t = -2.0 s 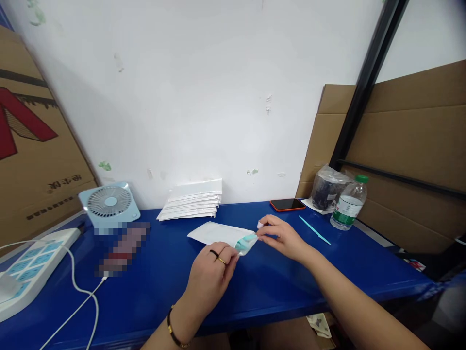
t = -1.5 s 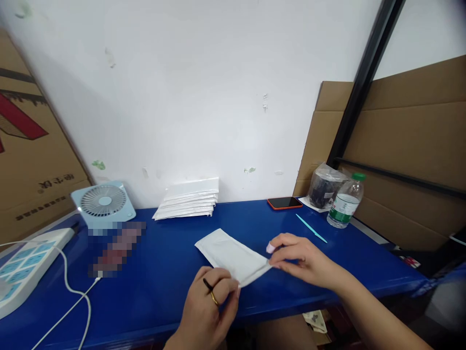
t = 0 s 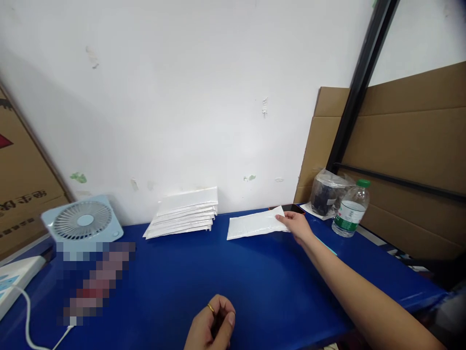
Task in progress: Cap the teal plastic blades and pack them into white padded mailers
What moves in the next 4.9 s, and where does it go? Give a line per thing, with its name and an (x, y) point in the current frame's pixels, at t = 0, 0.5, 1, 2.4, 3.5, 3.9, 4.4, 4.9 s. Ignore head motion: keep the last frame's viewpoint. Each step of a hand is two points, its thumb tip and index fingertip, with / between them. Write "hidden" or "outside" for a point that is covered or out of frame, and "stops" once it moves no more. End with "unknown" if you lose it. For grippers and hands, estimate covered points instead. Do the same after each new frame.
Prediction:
white padded mailer: (256, 224) (243, 217) stops
white padded mailer: (188, 199) (188, 199) (187, 196) (223, 225) (180, 251) (172, 258) stops
teal plastic blade: hidden hidden hidden hidden (244, 254) (246, 245) (247, 236) (248, 239)
right hand: (275, 215)/(275, 217) (247, 201)/(248, 201) (211, 190)/(211, 190) (263, 244)/(259, 253) (259, 249)/(260, 253) (263, 244)/(264, 248) (261, 229)/(263, 233) (271, 255)/(270, 251)

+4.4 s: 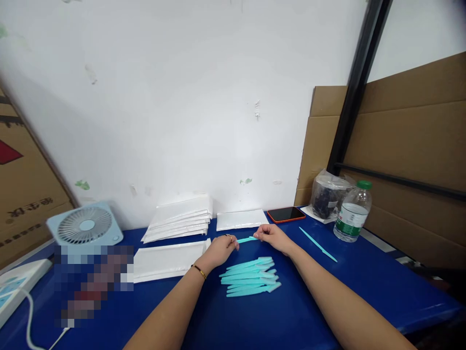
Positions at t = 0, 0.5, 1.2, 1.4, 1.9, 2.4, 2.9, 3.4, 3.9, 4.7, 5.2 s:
teal plastic blade: hidden (247, 263) (247, 246) (244, 250) hidden hidden hidden hidden hidden hidden hidden
teal plastic blade: hidden hidden hidden (250, 264) (249, 257) (244, 253) hidden hidden hidden hidden hidden
teal plastic blade: hidden hidden hidden hidden hidden (249, 264) (246, 263) (245, 249) hidden hidden hidden
teal plastic blade: hidden hidden hidden hidden hidden hidden hidden hidden (246, 271) (241, 251) hidden
left hand: (236, 242)/(238, 251) (233, 246)/(240, 246) (238, 246)/(236, 252) (237, 249)/(237, 246) (244, 254)/(244, 252) (235, 244)/(234, 249) (235, 249)/(237, 246) (238, 250)/(238, 253) (235, 247)/(239, 244) (236, 257)/(234, 257) (247, 266)/(244, 264)
right hand: (255, 234)/(258, 238) (264, 261)/(264, 256) (260, 249)/(262, 245) (265, 250)/(266, 245) (266, 260)/(267, 255) (266, 247)/(269, 245) (265, 263)/(267, 260) (261, 248)/(264, 249) (264, 269)/(265, 264) (262, 251)/(267, 250) (259, 267)/(261, 262)

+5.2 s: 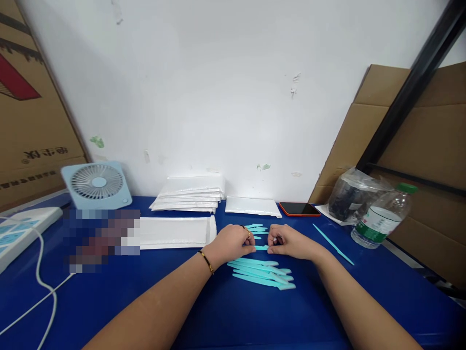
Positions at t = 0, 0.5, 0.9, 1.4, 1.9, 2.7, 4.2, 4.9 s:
teal plastic blade: (257, 248) (248, 234) hidden hidden hidden hidden hidden hidden
teal plastic blade: hidden (250, 261) (255, 260) (254, 239) hidden hidden hidden hidden
teal plastic blade: hidden hidden hidden (253, 264) (251, 242) hidden hidden hidden
teal plastic blade: hidden hidden hidden hidden (261, 270) (259, 244) hidden hidden
left hand: (256, 249)/(253, 247) (246, 235)/(245, 234) (255, 261)/(250, 259) (254, 256)/(250, 249) (246, 238)/(243, 238) (254, 245)/(250, 247) (259, 274)/(254, 270) (261, 272)/(256, 257)
right hand: (269, 253)/(271, 249) (277, 238)/(279, 236) (272, 265)/(272, 259) (278, 241)/(279, 242) (276, 245)/(279, 244) (278, 251)/(279, 251) (277, 241)/(275, 242) (278, 227)/(276, 227)

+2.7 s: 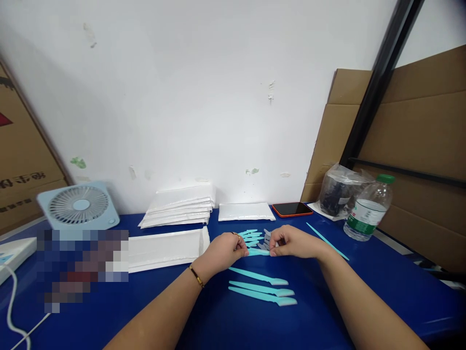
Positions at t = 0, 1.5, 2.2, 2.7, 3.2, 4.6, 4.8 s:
teal plastic blade: (262, 296) (262, 296) (262, 296) (247, 253) (254, 263) hidden hidden
left hand: (248, 253)/(245, 255) (255, 284)/(250, 280) (255, 282)/(251, 266) (239, 254)/(235, 253) (263, 281)/(259, 245) (229, 235)/(228, 239) (230, 235)/(230, 240)
right hand: (272, 257)/(274, 257) (271, 247)/(269, 247) (270, 231)/(269, 232) (274, 249)/(275, 250) (274, 226)/(269, 226) (270, 234)/(268, 235) (266, 235)/(264, 236)

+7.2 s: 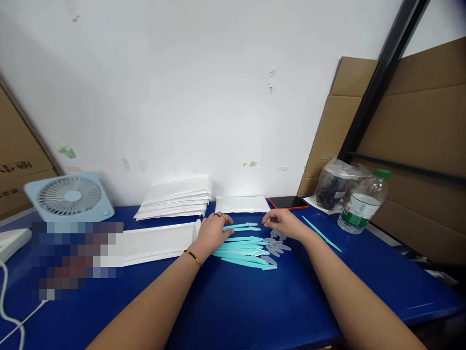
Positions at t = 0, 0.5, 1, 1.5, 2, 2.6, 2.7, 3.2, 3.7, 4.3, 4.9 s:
left hand: (234, 231)/(232, 226) (228, 233)/(227, 235) (230, 231)/(228, 232) (236, 236)/(234, 236) (233, 237)/(233, 239) (234, 240)/(233, 241) (233, 237)/(231, 240) (234, 240)/(232, 241) (234, 240)/(231, 241) (236, 245)/(233, 243) (238, 246)/(235, 248)
right hand: (266, 226)/(264, 227) (270, 234)/(268, 233) (263, 230)/(259, 232) (269, 232)/(267, 232) (262, 237)/(260, 237) (276, 233)/(273, 233) (279, 240)/(276, 238) (267, 236)/(264, 236) (268, 239)/(267, 237) (288, 238)/(285, 235) (272, 242)/(272, 240)

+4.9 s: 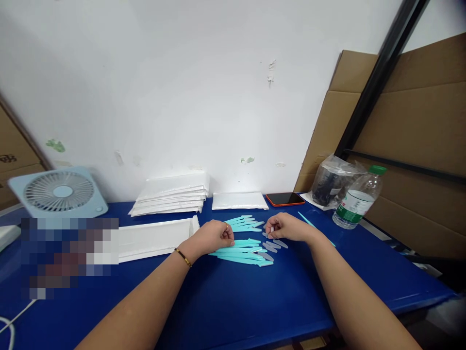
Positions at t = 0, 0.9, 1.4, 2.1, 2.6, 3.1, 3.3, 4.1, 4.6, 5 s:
left hand: (234, 242)/(231, 243) (234, 236)/(231, 237) (234, 244)/(230, 245) (234, 237)/(233, 238) (233, 237)/(233, 240) (241, 242)/(239, 239) (242, 254)/(238, 254) (237, 240)/(236, 241) (237, 238)/(236, 243) (238, 233)/(239, 237)
right hand: (269, 238)/(268, 236) (257, 235)/(256, 235) (282, 242)/(279, 240) (268, 234)/(260, 233) (264, 235)/(256, 235) (274, 223)/(268, 221) (270, 229)/(268, 227) (268, 234)/(266, 233) (261, 238)/(259, 237) (256, 235)/(252, 233)

